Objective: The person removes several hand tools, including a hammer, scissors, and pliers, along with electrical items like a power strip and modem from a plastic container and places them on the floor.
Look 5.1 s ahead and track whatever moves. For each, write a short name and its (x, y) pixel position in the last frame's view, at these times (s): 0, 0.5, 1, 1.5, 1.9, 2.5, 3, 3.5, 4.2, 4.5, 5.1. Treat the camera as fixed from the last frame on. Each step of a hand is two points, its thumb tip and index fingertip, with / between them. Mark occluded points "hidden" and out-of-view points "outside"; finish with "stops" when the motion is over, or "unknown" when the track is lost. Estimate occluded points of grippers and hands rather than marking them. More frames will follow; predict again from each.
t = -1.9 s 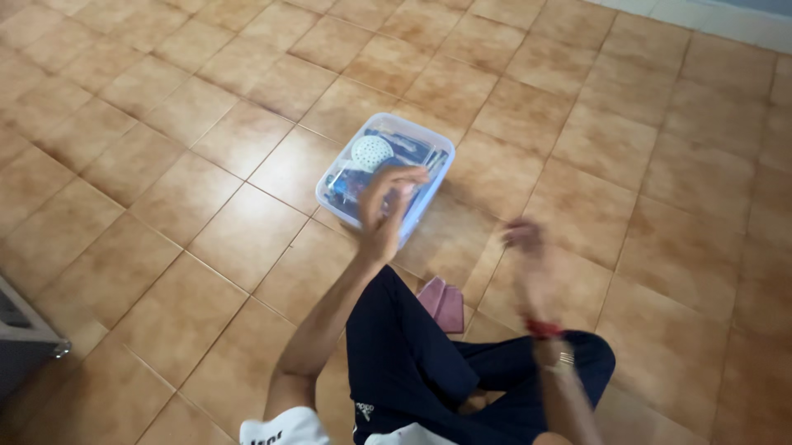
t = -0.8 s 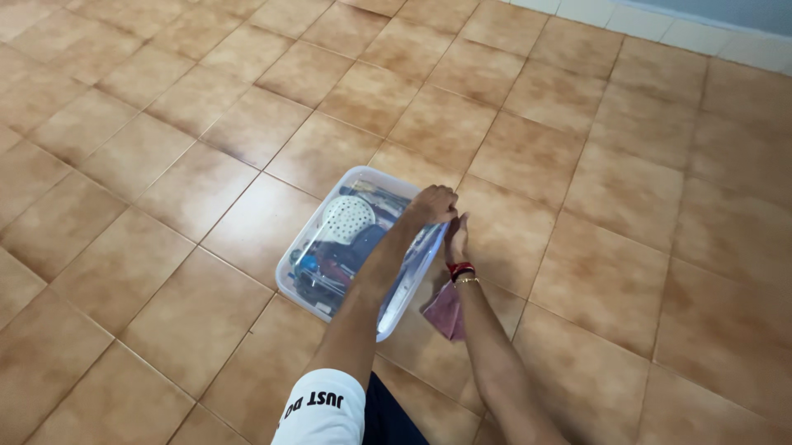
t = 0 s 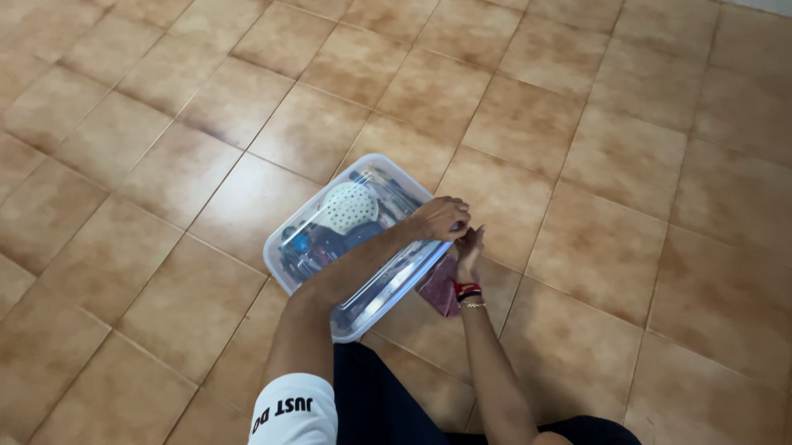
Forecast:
clear plastic lid: (361, 246) (364, 237) (352, 230) (184, 345) (219, 369) (226, 367) stops
hammer with greenish handle: hidden hidden hidden (376, 292) (376, 292) (376, 292) (376, 292) (376, 292) (415, 259) (392, 258) (395, 256)
left hand: (465, 232)/(457, 227) (476, 231)/(471, 224) (451, 194)/(429, 189) (245, 249)/(234, 258) (282, 271)/(277, 273) (305, 281)/(286, 271) (335, 305)/(302, 298) (319, 311)/(277, 300) (407, 288)/(404, 277) (401, 287)/(387, 277) (423, 269)/(410, 256)
right hand: (487, 219)/(458, 209) (496, 222)/(472, 200) (467, 220)/(464, 213) (419, 260)/(429, 244) (415, 286)/(420, 264) (412, 295)/(406, 291) (437, 291)/(428, 280) (425, 303)/(415, 290) (433, 312)/(448, 289) (445, 293)/(453, 282) (414, 310)/(417, 286)

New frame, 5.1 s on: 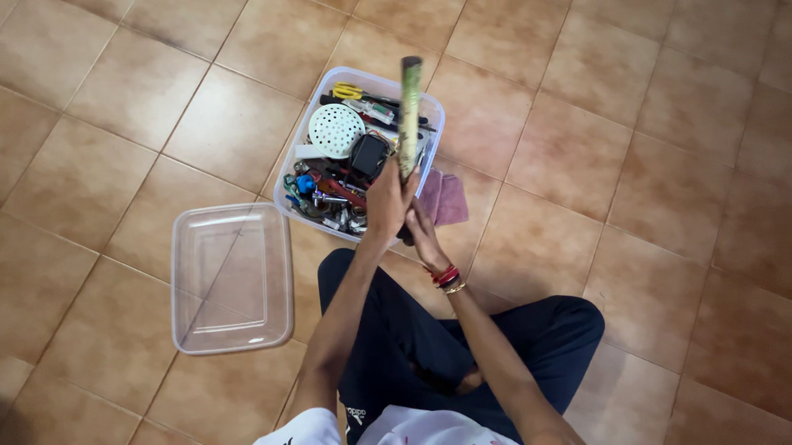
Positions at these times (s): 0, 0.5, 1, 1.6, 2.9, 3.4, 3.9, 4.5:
pink cloth: (444, 198) (465, 202) (433, 206) (437, 280) stops
hammer with greenish handle: (407, 151) (536, 180) (581, 203) (569, 207) (574, 223) stops
black power adapter: (369, 155) (369, 155) (369, 155) (369, 155) (520, 183) (536, 203) (559, 212) (564, 218)
white perforated disc: (335, 130) (335, 130) (335, 130) (335, 130) (335, 130) (335, 130) (328, 134) (389, 153)
left hand: (418, 170)/(404, 158) (469, 185)/(470, 181) (438, 237)/(443, 217) (437, 240)/(437, 237) (443, 192)/(439, 165) (429, 193)/(430, 175) (331, 148)/(307, 135) (387, 187)/(395, 167)
right hand: (408, 211)/(408, 190) (506, 217)/(516, 208) (546, 232)/(565, 230) (538, 219)/(554, 220) (513, 181)/(535, 176) (532, 198)/(564, 202) (549, 191)/(571, 190) (416, 144)/(413, 139)

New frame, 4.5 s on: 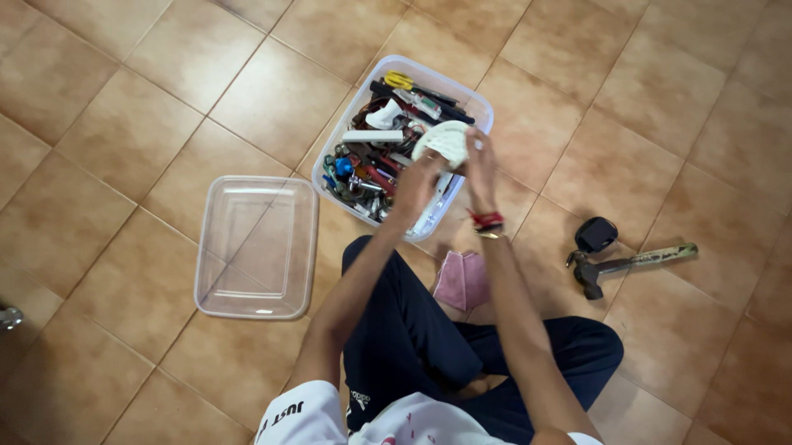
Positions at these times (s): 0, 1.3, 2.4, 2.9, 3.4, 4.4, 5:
white perforated disc: (445, 145) (565, 234) (565, 234) (565, 234) (561, 229) (558, 214) (558, 214)
yellow-handled scissors: (401, 82) (406, 80) (465, 72) (584, 186) (598, 214) (601, 197) (601, 197)
small white printed packet: (421, 104) hidden (426, 120) (574, 216) (593, 237) (598, 229) (598, 229)
white rectangular strip: (374, 136) (374, 136) (374, 136) (374, 136) (374, 136) (374, 136) (401, 171)
left hand: (435, 178)/(448, 159) (418, 119)/(426, 101) (430, 121)/(426, 125) (546, 213)/(536, 203) (530, 229)/(535, 204) (392, 140)/(396, 126) (392, 124)/(395, 120)
right hand: (472, 139)/(468, 133) (450, 105)/(444, 91) (471, 117)/(463, 120) (577, 215)/(582, 209) (590, 236)/(600, 234) (420, 144)/(421, 132) (418, 141)/(424, 127)

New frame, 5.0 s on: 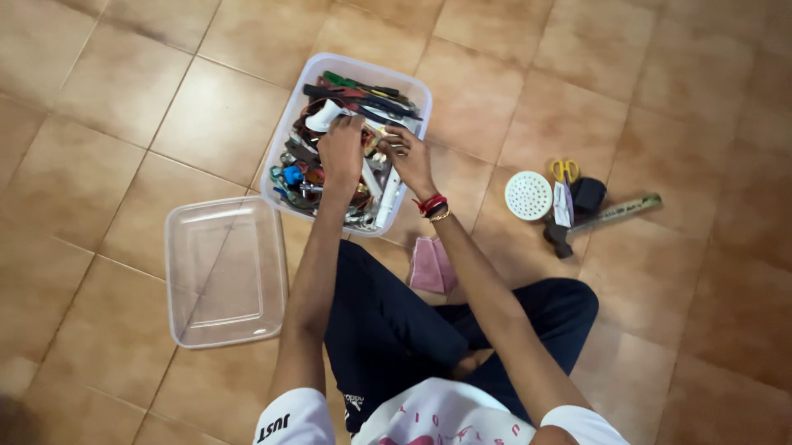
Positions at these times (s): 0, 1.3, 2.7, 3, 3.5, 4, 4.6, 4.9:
hammer with greenish handle: (603, 219) (603, 219) (603, 219) (603, 219) (603, 219) (603, 219) (603, 219) (639, 219)
black power adapter: (588, 195) (588, 195) (588, 195) (588, 195) (588, 195) (588, 195) (588, 195) (615, 206)
white perforated disc: (528, 195) (528, 195) (528, 195) (528, 195) (528, 195) (544, 199) (551, 220) (577, 250)
yellow-handled scissors: (566, 174) (566, 174) (566, 174) (566, 174) (566, 174) (566, 174) (577, 176) (584, 197)
white rectangular strip: (370, 179) (552, 190) (555, 196) (555, 196) (555, 196) (549, 191) hidden hidden
red-handled snips: (358, 182) (358, 182) (349, 140) (478, 152) (589, 193) (627, 234) (640, 233) (666, 226)
left hand: (354, 132)/(356, 126) (380, 170)/(374, 164) (374, 176)/(358, 159) (474, 193)/(468, 165) (554, 221)/(556, 189) (534, 212)/(547, 167) (558, 204)/(580, 187) (568, 242)/(586, 211)
right hand: (383, 144)/(387, 129) (527, 193)/(558, 182) (365, 157)/(374, 143) (458, 168)/(488, 151) (573, 191)/(578, 202) (610, 221)/(633, 234) (577, 220)/(615, 200) (600, 239)/(628, 210)

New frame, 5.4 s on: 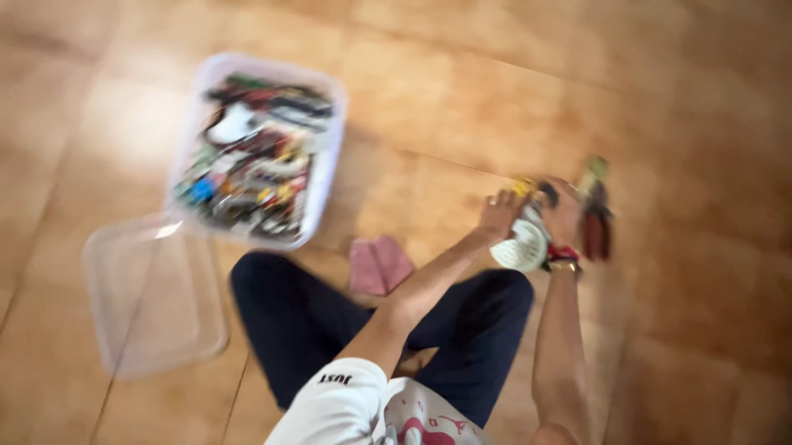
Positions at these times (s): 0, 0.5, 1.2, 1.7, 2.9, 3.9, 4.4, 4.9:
clear plastic container: (256, 151) (256, 151) (251, 183) (237, 163) stops
hammer with greenish handle: (585, 198) (561, 210) stops
black power adapter: (546, 195) (526, 199) stops
white perforated disc: (520, 245) (502, 249) stops
yellow-handled scissors: (525, 189) (495, 197) stops
bunch of red and dark-handled pliers: (270, 100) (270, 100) (270, 100) (273, 130) (452, 164) (550, 209) (543, 226) (543, 226)
left hand: (511, 235)/(524, 190) (336, 203)/(324, 191) (315, 240)/(317, 223) (296, 216)/(299, 209) (452, 186)/(450, 176) (526, 223)/(529, 204) (324, 137)/(325, 131) (287, 121)/(292, 121)
right hand: (538, 193)/(543, 177) (336, 194)/(324, 182) (317, 222)/(320, 213) (305, 158)/(324, 128) (444, 210)/(463, 193) (521, 213)/(537, 206) (342, 132)/(343, 124) (305, 121)/(307, 108)

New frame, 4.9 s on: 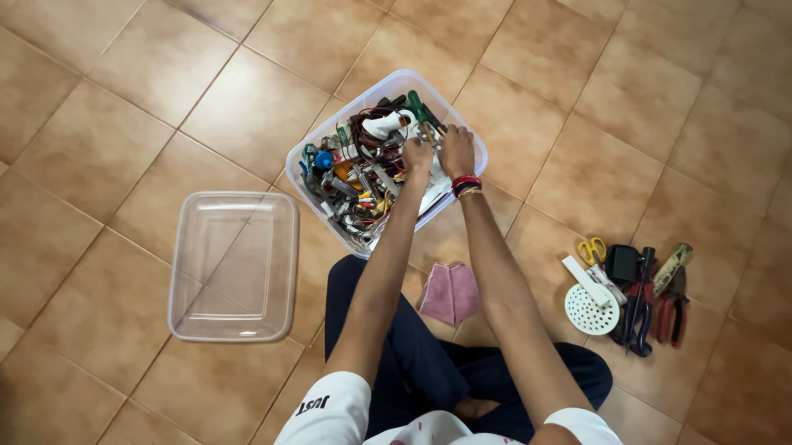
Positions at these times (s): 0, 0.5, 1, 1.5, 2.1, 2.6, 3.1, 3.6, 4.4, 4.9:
green-handled screwdriver: (421, 112) (421, 116) (423, 116) (419, 126) (423, 125) (476, 133) (622, 248) (641, 271) (648, 268) (648, 268)
dark tools with multi-hole spanner: (437, 129) (440, 130) (441, 133) (443, 149) (447, 153) (488, 179) (630, 269) (647, 294) (653, 297) (653, 297)
small yellow wire: hidden hidden hidden hidden hidden hidden (522, 196) (522, 196) (640, 292) hidden
left hand: (427, 139)/(429, 140) (439, 135)/(430, 138) (440, 140)/(428, 137) (425, 154)/(412, 147) (424, 158)/(412, 148) (468, 173)/(468, 154) (607, 268)/(607, 246) (607, 271)/(610, 264) (595, 283)/(597, 281) (536, 242)/(537, 237)
right hand: (441, 143)/(446, 132) (445, 147)/(445, 144) (452, 152)/(449, 146) (451, 153)/(461, 141) (444, 151)/(464, 143) (496, 181)/(499, 175) (616, 276)/(625, 271) (627, 301)/(644, 291) (595, 293)/(600, 286) (597, 272)/(608, 265)

